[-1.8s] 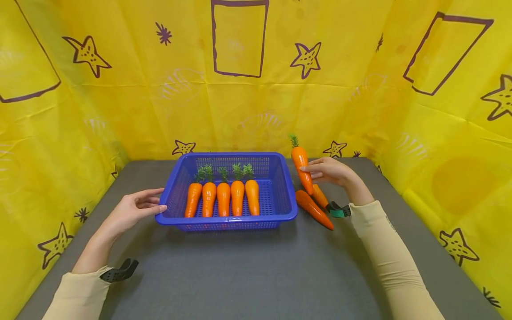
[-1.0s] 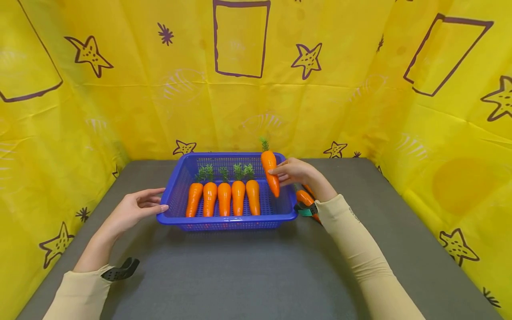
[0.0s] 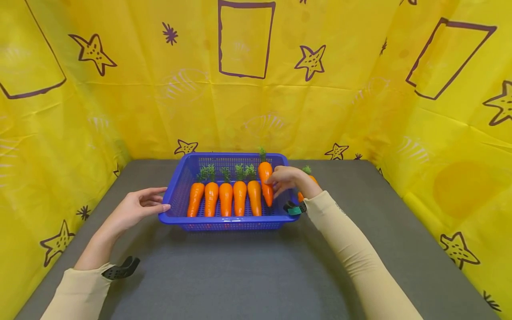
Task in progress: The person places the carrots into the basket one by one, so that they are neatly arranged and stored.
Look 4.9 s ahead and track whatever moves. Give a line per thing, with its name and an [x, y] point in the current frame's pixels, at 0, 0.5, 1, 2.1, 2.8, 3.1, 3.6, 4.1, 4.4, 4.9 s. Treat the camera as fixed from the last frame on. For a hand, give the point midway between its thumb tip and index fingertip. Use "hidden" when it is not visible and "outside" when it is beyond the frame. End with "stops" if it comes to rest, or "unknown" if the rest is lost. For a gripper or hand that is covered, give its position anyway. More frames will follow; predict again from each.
orange toy carrot with green top: [266, 182] [265, 191] [268, 195] stops
light orange toy carrot with green top: [314, 183] [314, 183] [314, 183] [314, 183] [314, 183] [314, 183] [314, 183] [324, 190] [324, 189] [327, 187]
right hand: [263, 185] [261, 183] [264, 177] [283, 164] [315, 170] [319, 174] [319, 184] [312, 188] stops

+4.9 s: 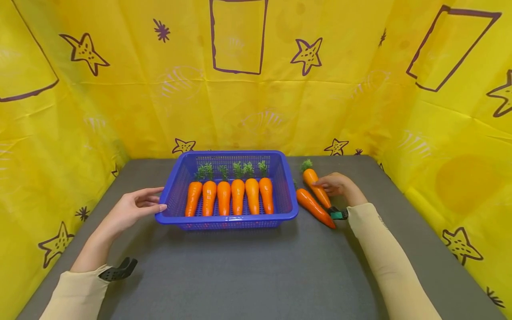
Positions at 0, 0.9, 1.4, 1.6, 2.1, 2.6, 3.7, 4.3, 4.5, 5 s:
light orange toy carrot with green top: [317, 188] [320, 175] [308, 169] [301, 167] [277, 167] [253, 171] [231, 188] [230, 192] stops
right hand: [314, 185] [317, 170] [304, 163] [296, 161] [271, 162] [248, 169] [228, 183] [228, 188] [229, 189] [234, 186]

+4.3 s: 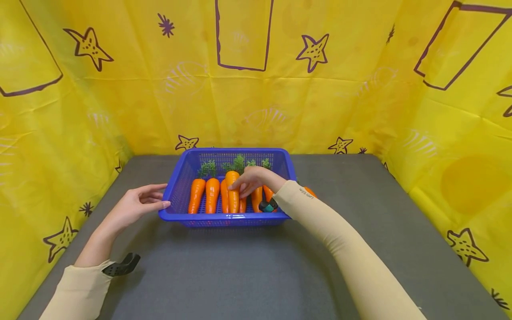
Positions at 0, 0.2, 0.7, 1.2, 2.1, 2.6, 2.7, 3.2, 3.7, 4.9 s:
dark orange toy carrot with green top: [310, 192] [310, 192] [310, 192] [310, 192] [310, 192] [310, 192] [310, 192] [310, 192] [325, 205] [332, 197]
right hand: [231, 186] [232, 187] [238, 183] [251, 168] [296, 159] [313, 171] [315, 175] [317, 189] [311, 200] [319, 190]

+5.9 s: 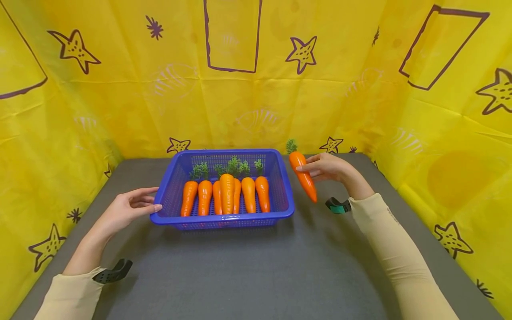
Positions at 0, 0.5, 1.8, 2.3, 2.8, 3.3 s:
dark orange toy carrot with green top: [304, 175] [288, 169] [247, 183] [244, 187] [241, 190] [241, 191]
right hand: [297, 168] [281, 164] [242, 180] [242, 180] [239, 187] [241, 189]

